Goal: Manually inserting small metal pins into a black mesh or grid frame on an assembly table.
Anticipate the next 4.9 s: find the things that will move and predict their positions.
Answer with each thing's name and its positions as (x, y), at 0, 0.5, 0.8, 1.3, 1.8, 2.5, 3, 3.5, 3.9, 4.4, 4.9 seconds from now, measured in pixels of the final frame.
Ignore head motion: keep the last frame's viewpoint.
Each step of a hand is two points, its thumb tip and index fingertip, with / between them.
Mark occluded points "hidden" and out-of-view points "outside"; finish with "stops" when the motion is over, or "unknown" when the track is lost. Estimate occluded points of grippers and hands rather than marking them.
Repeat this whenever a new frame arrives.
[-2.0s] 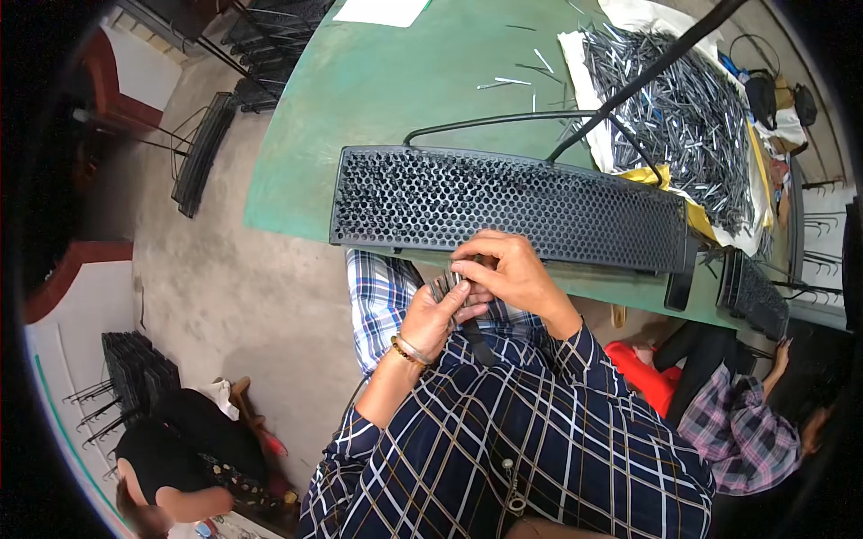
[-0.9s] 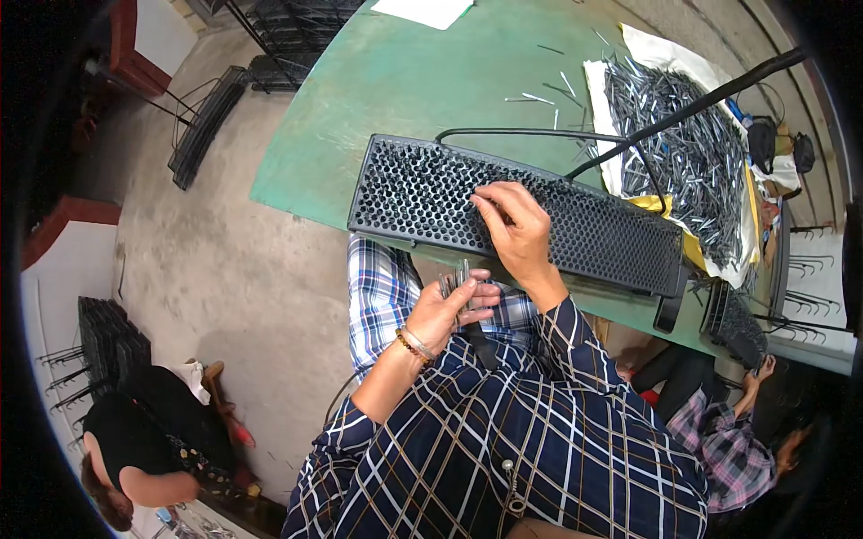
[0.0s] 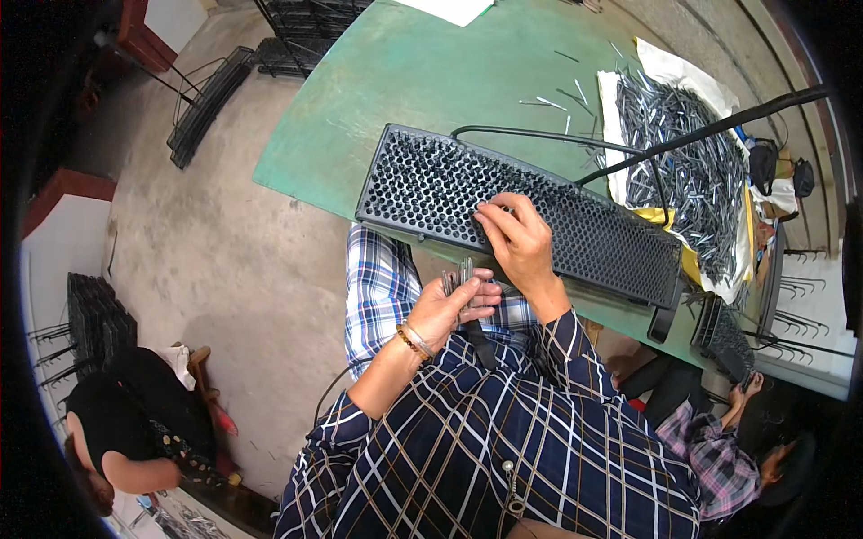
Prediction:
right hand: (483, 220)/(487, 211) (479, 261)/(478, 255) (493, 214)/(492, 207) (491, 202)/(491, 192) (487, 209)/(488, 201) (488, 208)/(486, 200) (488, 213)/(489, 205) (475, 223)/(478, 213) (476, 220)/(479, 212) stops

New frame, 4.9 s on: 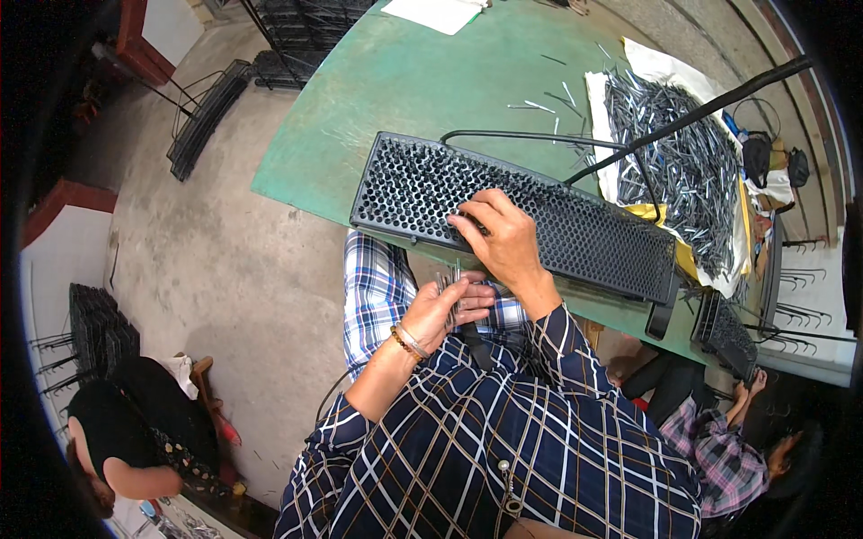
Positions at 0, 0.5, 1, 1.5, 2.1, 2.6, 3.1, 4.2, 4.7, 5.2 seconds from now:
right hand: (462, 217)/(470, 210) (467, 251)/(466, 248) (466, 206)/(467, 201) (457, 239)/(459, 229) (463, 207)/(463, 204) (433, 226)/(439, 218) (434, 224)/(442, 218) (438, 223)/(446, 219) (453, 268)/(453, 260) (463, 211)/(463, 205)

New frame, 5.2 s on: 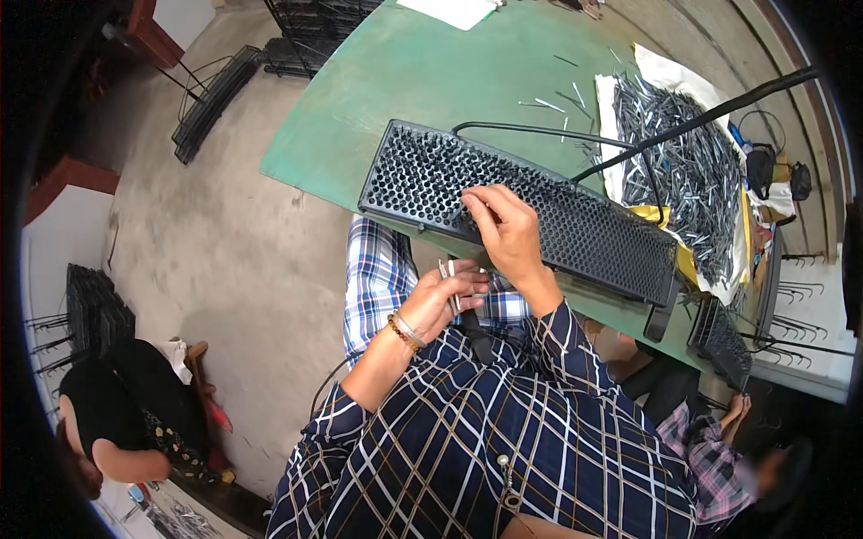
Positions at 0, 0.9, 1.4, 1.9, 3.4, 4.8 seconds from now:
small bunch of metal pins: (449, 276) (453, 278) (463, 275) (456, 275) (451, 276) (472, 287)
left hand: (467, 277)/(480, 264) (465, 279)/(477, 271) (470, 277)/(485, 266) (469, 283)/(483, 269) (467, 275)/(484, 269) (479, 295)/(499, 289)
right hand: (473, 200)/(472, 195) (455, 220)/(450, 207) (475, 252)/(473, 250) (482, 199)/(482, 189) (465, 216)/(468, 209) (471, 275)/(466, 269)

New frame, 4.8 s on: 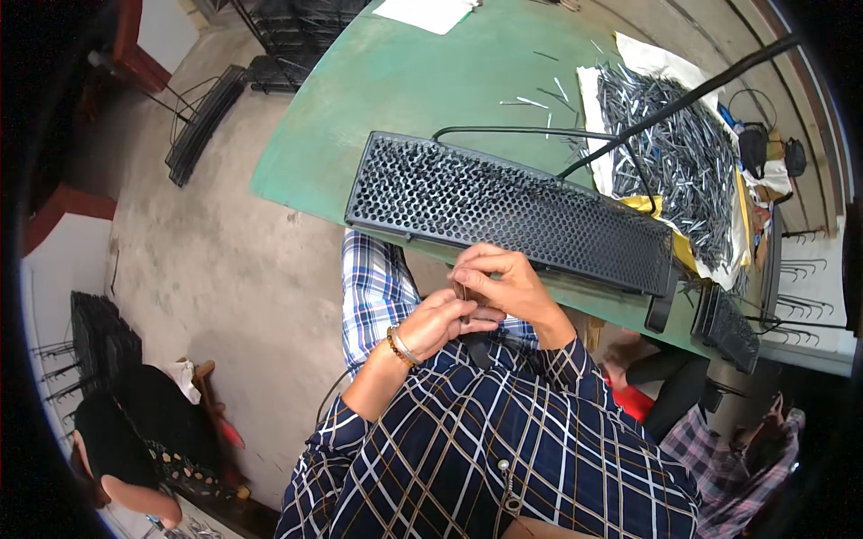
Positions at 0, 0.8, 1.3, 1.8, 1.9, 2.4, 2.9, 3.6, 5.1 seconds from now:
small bunch of metal pins: (462, 294) (493, 257) hidden hidden hidden hidden hidden hidden hidden
left hand: (470, 301)/(490, 294) (491, 271)/(501, 270) (484, 281)/(491, 272) (463, 269)/(467, 256) (465, 270)/(469, 258) (463, 250)/(463, 226) (477, 234)/(485, 207) (476, 253)/(486, 233) (658, 204)/(664, 188)
right hand: (460, 281)/(455, 275) (509, 240)/(503, 238) (518, 188)/(516, 183) (503, 205)/(507, 198) (501, 205)/(505, 199) (508, 204)/(513, 192) (519, 200)/(525, 186) (516, 201)/(519, 183) (605, 258)/(610, 251)

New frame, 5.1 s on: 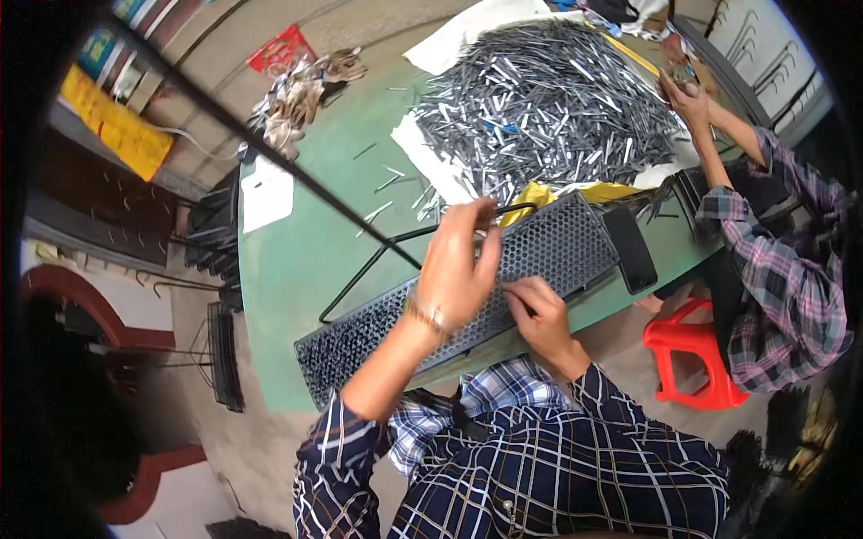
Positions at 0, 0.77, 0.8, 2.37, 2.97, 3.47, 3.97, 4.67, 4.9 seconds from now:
large bunch of metal pins: hidden hidden hidden hidden (493, 160) (518, 156) (491, 113) (505, 122) (513, 123)
left hand: (491, 232)/(488, 207) (526, 169)/(480, 174) (525, 174)/(480, 177) (506, 198)/(482, 186) (496, 136)/(492, 152) (525, 124)/(531, 133) (506, 112)/(506, 125) (508, 96)/(493, 94) (513, 98)/(500, 96)
right hand: (513, 298)/(511, 289) (503, 306)/(499, 291) (503, 306)/(499, 291) (504, 307)/(501, 294) (508, 305)/(505, 295) (538, 111)/(557, 108) (508, 85)/(494, 95) (541, 115)/(516, 110) (550, 112)/(527, 104)

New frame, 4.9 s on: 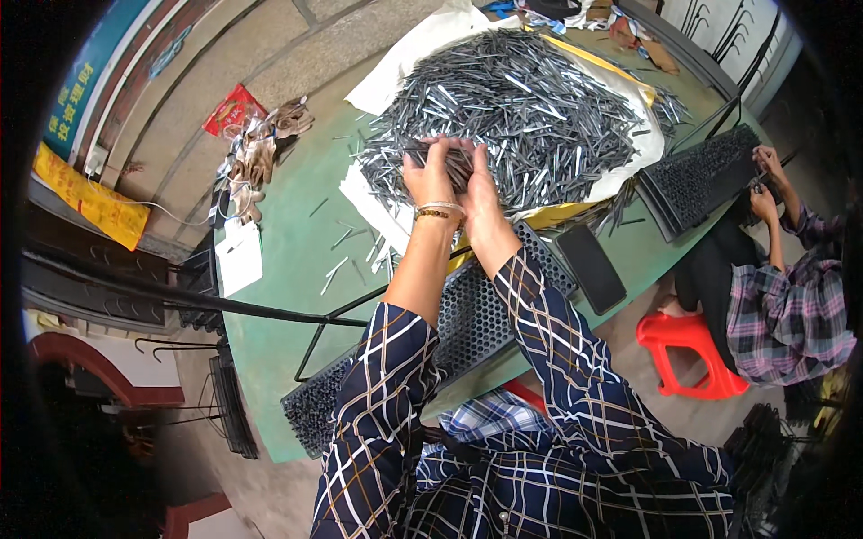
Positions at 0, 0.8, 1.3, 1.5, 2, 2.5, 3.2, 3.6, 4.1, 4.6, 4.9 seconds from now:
large bunch of metal pins: (449, 163) (445, 160) (449, 169) (449, 164) (446, 154) (449, 153) (442, 184) (455, 251) (440, 394) (396, 401) (384, 404)
left hand: (441, 139)/(430, 139) (438, 129)/(421, 130) (432, 141)/(421, 138) (419, 125)/(425, 122) (412, 119)/(424, 109) (469, 147)/(451, 148) (435, 154)/(453, 150) (462, 217)/(474, 221) (452, 389)/(460, 385) (403, 406)/(376, 394) (397, 403)/(384, 389)
right hand: (488, 142)/(463, 138) (462, 150)/(452, 142) (475, 145)/(451, 146) (464, 147)/(450, 146) (464, 141)/(436, 139) (474, 143)/(461, 142) (440, 166)/(445, 147) (463, 174)/(424, 195) (422, 341)/(403, 345) (408, 385)/(393, 384) (400, 379)/(380, 384)

